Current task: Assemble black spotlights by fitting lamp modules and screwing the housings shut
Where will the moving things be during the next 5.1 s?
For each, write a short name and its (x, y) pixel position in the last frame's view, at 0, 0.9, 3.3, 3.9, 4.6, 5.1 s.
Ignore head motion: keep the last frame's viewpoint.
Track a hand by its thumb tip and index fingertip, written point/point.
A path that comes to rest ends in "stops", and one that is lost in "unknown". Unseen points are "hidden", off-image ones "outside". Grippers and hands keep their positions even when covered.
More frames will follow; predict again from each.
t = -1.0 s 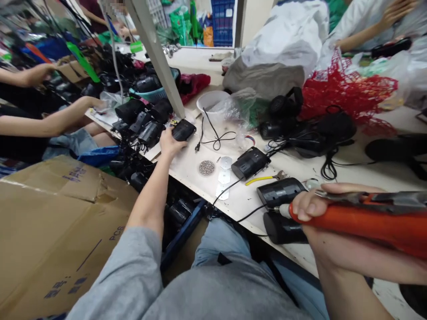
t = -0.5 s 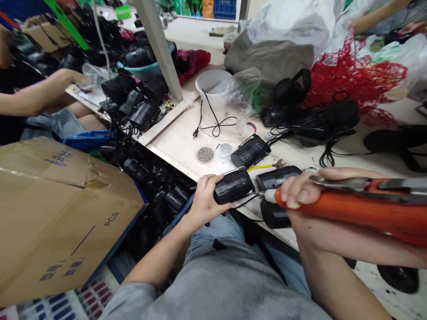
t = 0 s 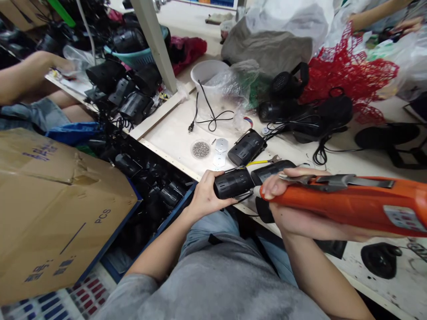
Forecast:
orange electric screwdriver: (347, 201) (322, 186) hidden (268, 160) (288, 201) hidden
black spotlight with bracket: (234, 183) (233, 184) (231, 188) (227, 189) (231, 185) (230, 183)
right hand: (396, 233)/(290, 173) (325, 183)/(268, 171) unknown

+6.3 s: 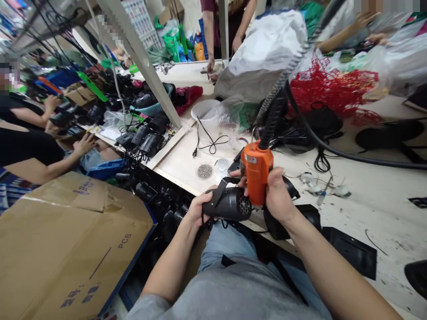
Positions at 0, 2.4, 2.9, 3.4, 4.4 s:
orange electric screwdriver: (257, 172) hidden (303, 192) (292, 198) (285, 201)
black spotlight with bracket: (228, 204) (238, 201) (239, 200) (242, 200) (243, 202)
left hand: (213, 192)/(223, 190) (241, 214)/(240, 190) (244, 212)/(240, 187) (244, 211)/(241, 188) (247, 215)/(241, 189)

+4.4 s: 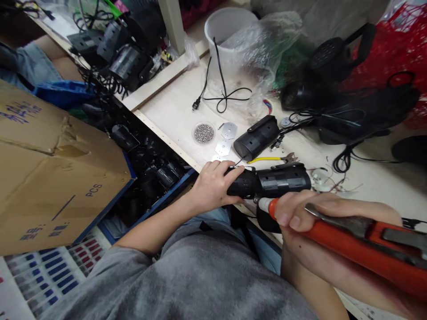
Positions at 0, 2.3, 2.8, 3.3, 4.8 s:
black spotlight with bracket: (240, 182) (238, 181) (235, 180) (253, 187) (257, 187)
left hand: (239, 196)/(243, 168) (245, 202)/(246, 195) (254, 230)/(256, 222) (263, 215)/(272, 221) (268, 207)/(275, 212)

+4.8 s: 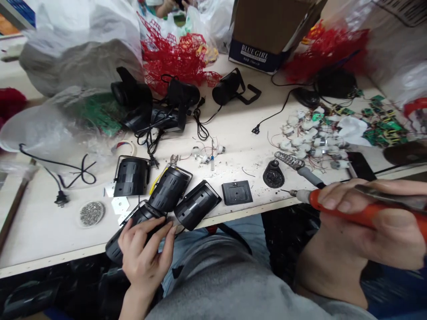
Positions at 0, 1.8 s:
left hand: (170, 224)/(171, 226) (114, 218)/(114, 214)

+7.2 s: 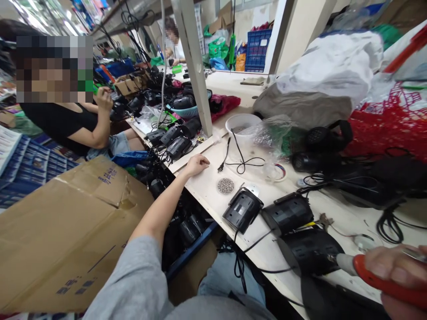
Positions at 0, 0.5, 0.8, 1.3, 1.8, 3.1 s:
orange electric screwdriver: hidden hidden outside hidden hidden (340, 211)
left hand: (207, 166)/(208, 164) (208, 165)/(205, 166) (246, 215)/(244, 206) (292, 269)/(296, 263) (291, 266)/(297, 265) (248, 218)/(242, 193)

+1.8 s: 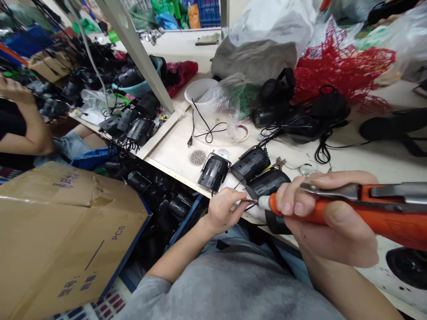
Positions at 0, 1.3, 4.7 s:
orange electric screwdriver: (357, 212) (265, 142) hidden
black spotlight with bracket: (213, 172) (214, 169) (226, 153)
left hand: (249, 201)/(250, 198) (220, 180)/(210, 159) (223, 210)/(218, 190)
right hand: (328, 202)/(325, 184) (285, 151)/(236, 138) unknown

